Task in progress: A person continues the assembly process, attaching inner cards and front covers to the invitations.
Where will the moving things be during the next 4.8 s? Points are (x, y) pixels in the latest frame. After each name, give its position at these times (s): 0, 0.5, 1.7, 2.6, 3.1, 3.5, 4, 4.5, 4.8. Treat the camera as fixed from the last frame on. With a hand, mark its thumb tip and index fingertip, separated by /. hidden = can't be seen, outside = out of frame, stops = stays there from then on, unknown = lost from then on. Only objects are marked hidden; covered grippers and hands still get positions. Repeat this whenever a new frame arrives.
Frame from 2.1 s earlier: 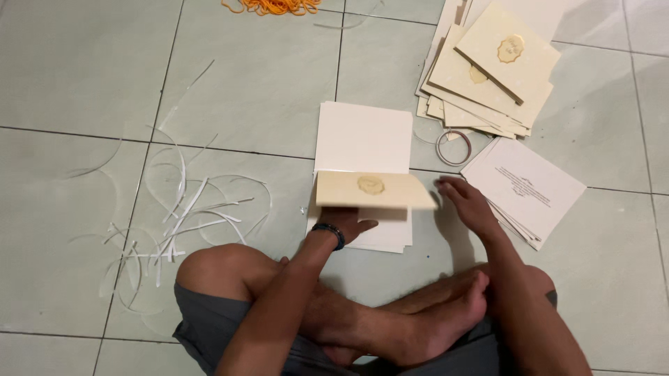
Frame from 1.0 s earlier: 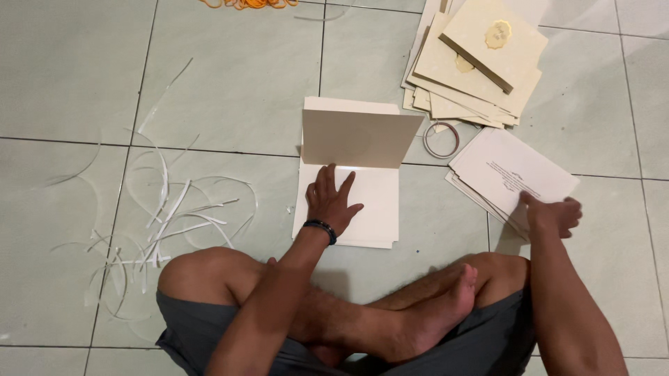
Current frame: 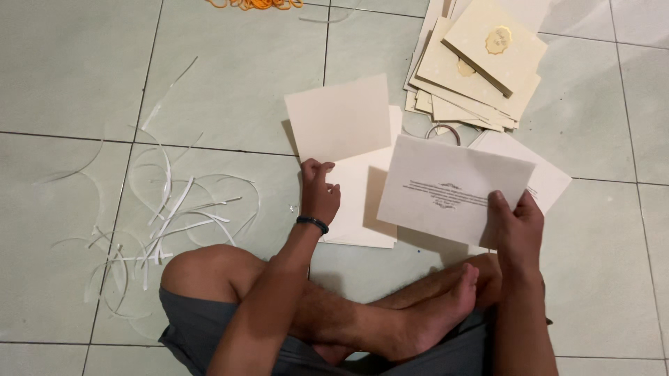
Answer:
white printed inner card: (455, 193) (480, 176) (398, 210) (364, 220) (360, 208) (360, 206) (359, 202) stops
left hand: (333, 192)/(337, 174) (366, 218)/(352, 188) (355, 193)/(356, 187) (329, 182)/(330, 187) (320, 177)/(319, 173) (317, 176)/(316, 177) (315, 174)/(315, 174) stops
right hand: (497, 200)/(496, 197) (516, 200)/(521, 198) (436, 202)/(440, 210) (406, 192)/(403, 195) (398, 185)/(401, 185) (399, 185)/(401, 188) (394, 180)/(396, 183) stops

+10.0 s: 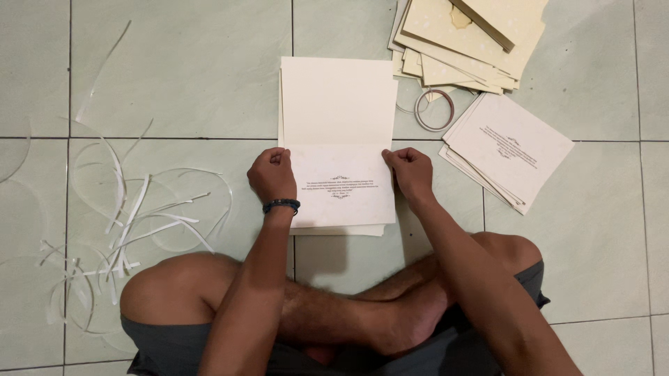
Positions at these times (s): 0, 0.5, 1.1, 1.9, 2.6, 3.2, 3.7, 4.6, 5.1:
cream invitation cover with gold emblem: (338, 137) (338, 137) (338, 137) (338, 137) (338, 137) (334, 136) (331, 160) (335, 185) (337, 182)
left hand: (285, 159)/(282, 156) (285, 159)/(283, 156) (286, 159)/(285, 159) (288, 160)/(286, 160) (331, 184)/(312, 157) (345, 204)/(320, 168) (349, 200)/(333, 170) (352, 205)/(344, 209) (353, 203)/(352, 180)
right hand: (383, 160)/(389, 166) (384, 160)/(392, 167) (326, 186)/(323, 153) (366, 181)/(371, 156) (375, 140)/(375, 121) (362, 87)/(360, 70) (348, 135)/(343, 128) (327, 180)/(328, 149) (333, 174)/(336, 148)

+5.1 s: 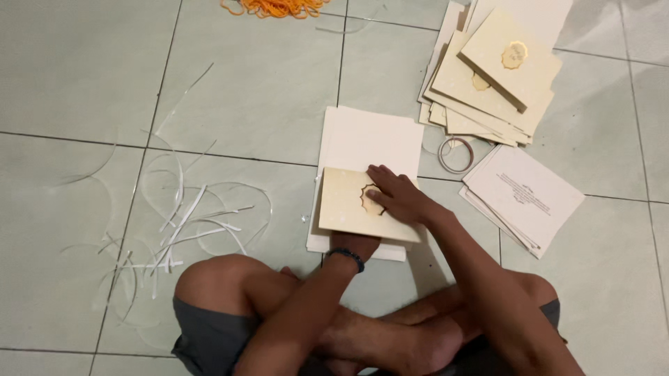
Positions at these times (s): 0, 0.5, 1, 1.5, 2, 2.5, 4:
cream invitation cover with gold emblem: (371, 202) (368, 177) (376, 189) (374, 200) (370, 208) stops
left hand: (384, 221)/(382, 204) (378, 222)/(383, 187) (392, 217)/(386, 215) (393, 223)/(385, 215) (391, 224)/(381, 226) (381, 236)/(376, 233) (373, 214)/(375, 196)
right hand: (366, 195)/(368, 176) (375, 159)/(371, 173) (382, 183)/(371, 176) (378, 203)/(369, 177) (332, 200)/(327, 177) (374, 198)/(366, 180) (394, 193)/(389, 182)

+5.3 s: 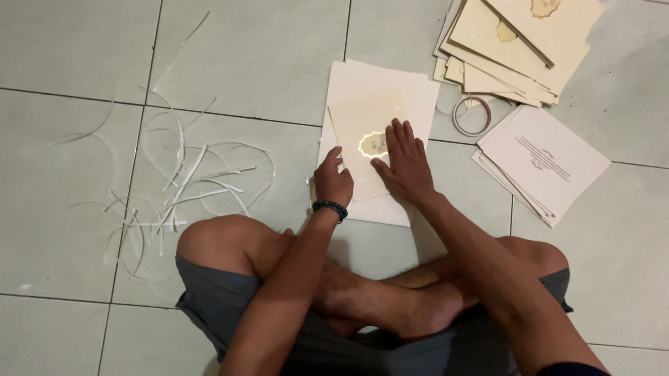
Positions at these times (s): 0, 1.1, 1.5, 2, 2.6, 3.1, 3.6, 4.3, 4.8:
cream invitation cover with gold emblem: (374, 146) (372, 145) (376, 146) (382, 144) (377, 137) (380, 136) (383, 143) (389, 125) outside
left hand: (346, 176)/(340, 154) (338, 178)/(342, 156) (349, 179)/(346, 156) (400, 183)/(393, 151) (403, 182)/(390, 154) (403, 182)/(390, 153) (384, 185)/(389, 151) (334, 130)/(334, 120) (331, 138)/(328, 132)
right hand: (374, 165)/(388, 135) (362, 165)/(385, 135) (361, 166)/(385, 135) (404, 155)/(396, 133) (401, 112)/(407, 113) (411, 132)/(420, 136) (434, 187)/(434, 178) (437, 155)/(438, 145) (602, 33)/(611, 24)

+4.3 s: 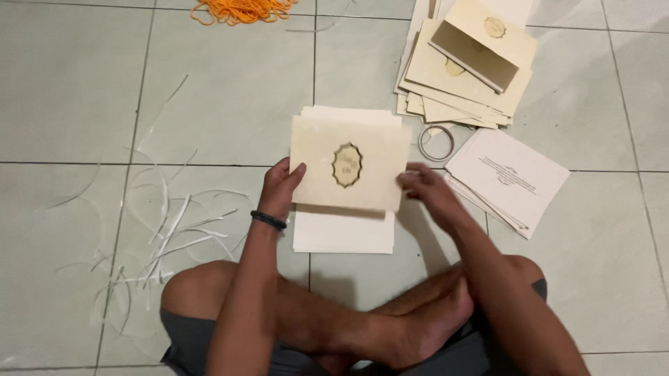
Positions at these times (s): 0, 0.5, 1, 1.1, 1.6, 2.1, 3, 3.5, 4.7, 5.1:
cream invitation cover with gold emblem: (348, 164) (494, 23) (468, 80) stops
left hand: (306, 170)/(306, 161) (305, 177)/(302, 172) (311, 204)/(304, 192) (311, 209)/(301, 192) (309, 211)/(303, 196) (313, 216)/(294, 196) (311, 216)/(293, 195) (312, 217)/(294, 196) (358, 238)/(349, 204) (358, 239)/(348, 204)
right hand: (402, 184)/(404, 174) (527, 66)/(534, 58) (489, 121)/(507, 112) (434, 160)/(434, 152) (390, 195)/(394, 191) (389, 190)/(393, 187) (390, 191)/(390, 188) (392, 190)/(391, 190) (381, 174)/(384, 169) (391, 191)/(390, 192)

